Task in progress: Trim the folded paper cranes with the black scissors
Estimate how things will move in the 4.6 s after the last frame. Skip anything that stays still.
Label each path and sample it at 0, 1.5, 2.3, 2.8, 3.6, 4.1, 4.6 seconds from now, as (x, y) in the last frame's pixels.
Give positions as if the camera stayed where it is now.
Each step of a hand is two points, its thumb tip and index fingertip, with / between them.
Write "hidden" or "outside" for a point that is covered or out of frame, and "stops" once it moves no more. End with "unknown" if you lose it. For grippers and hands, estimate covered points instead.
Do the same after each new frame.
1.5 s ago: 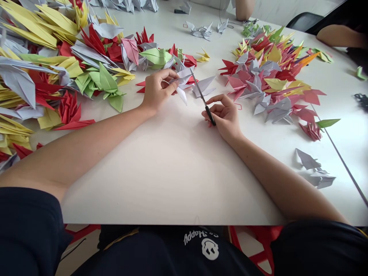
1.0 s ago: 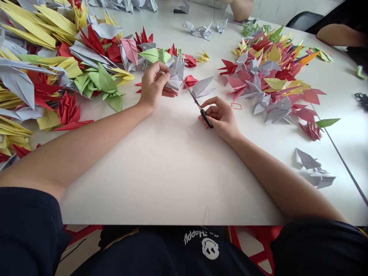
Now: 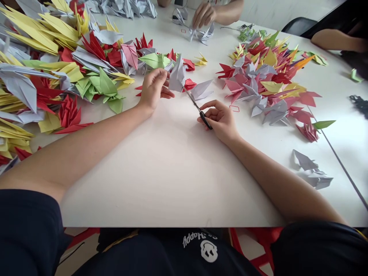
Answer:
black scissors: (199, 110) (217, 95) (208, 100) (205, 102) (200, 108) (199, 109) (197, 110)
red paper crane: (140, 90) (175, 105) (182, 101) (182, 96) (178, 87) (182, 93) (179, 90)
left hand: (172, 81)/(183, 89) (187, 111)/(191, 99) (183, 103)/(190, 100) (184, 98)/(183, 99) (183, 90)/(180, 87) (183, 89)/(181, 93) (183, 83)/(178, 89)
right hand: (198, 117)/(203, 110) (216, 100)/(220, 106) (205, 110)/(214, 109) (203, 111)/(212, 112) (201, 116)/(208, 113) (200, 116)/(206, 114) (197, 118)/(205, 116)

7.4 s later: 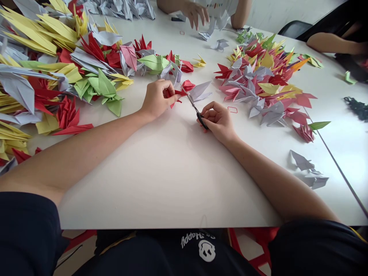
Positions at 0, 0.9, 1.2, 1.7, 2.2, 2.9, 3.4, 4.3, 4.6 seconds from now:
red paper crane: (177, 95) (175, 96) (175, 90) (174, 92) (171, 90) (173, 89) (173, 87) stops
left hand: (187, 94)/(174, 99) (180, 91)/(178, 97) (178, 92)/(179, 93) (178, 92)/(180, 94) (178, 92)/(180, 89) (177, 89)/(177, 85) stops
right hand: (195, 120)/(203, 116) (195, 120)/(202, 117) (199, 117)/(207, 111) (200, 120)/(203, 105) (197, 122)/(197, 112) stops

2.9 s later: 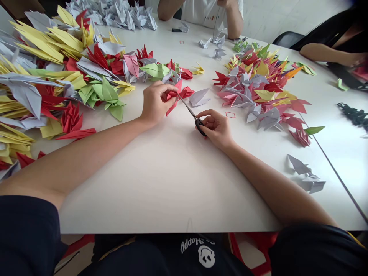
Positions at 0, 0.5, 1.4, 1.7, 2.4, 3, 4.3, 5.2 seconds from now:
red paper crane: (173, 96) (174, 93) (175, 93) (175, 93) (173, 94) (173, 95) (175, 101) (174, 104)
left hand: (178, 96)/(177, 92) (177, 97)/(178, 93) (176, 97)/(179, 90) (177, 96)/(179, 91) (178, 97)/(179, 92) (179, 97)/(179, 93) (180, 103)/(181, 103) (188, 105)/(184, 110)

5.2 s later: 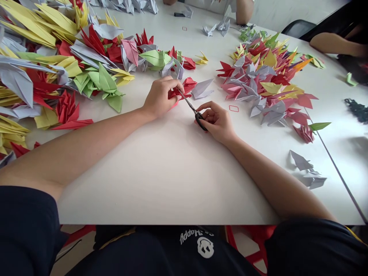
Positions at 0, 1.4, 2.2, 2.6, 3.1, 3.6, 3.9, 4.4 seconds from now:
left hand: (190, 95)/(185, 102) (192, 95)/(184, 103) (184, 99)/(184, 97) (183, 99)/(184, 97) (184, 102)/(185, 99) (185, 103)/(186, 99) (188, 99)/(189, 105) (187, 101)/(192, 104)

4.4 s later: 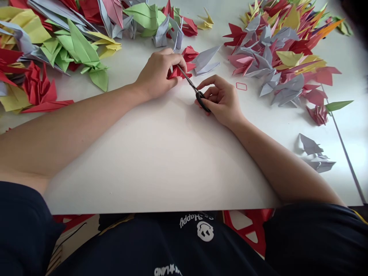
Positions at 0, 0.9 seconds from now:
left hand: (185, 75)/(192, 79) (176, 80)/(188, 74)

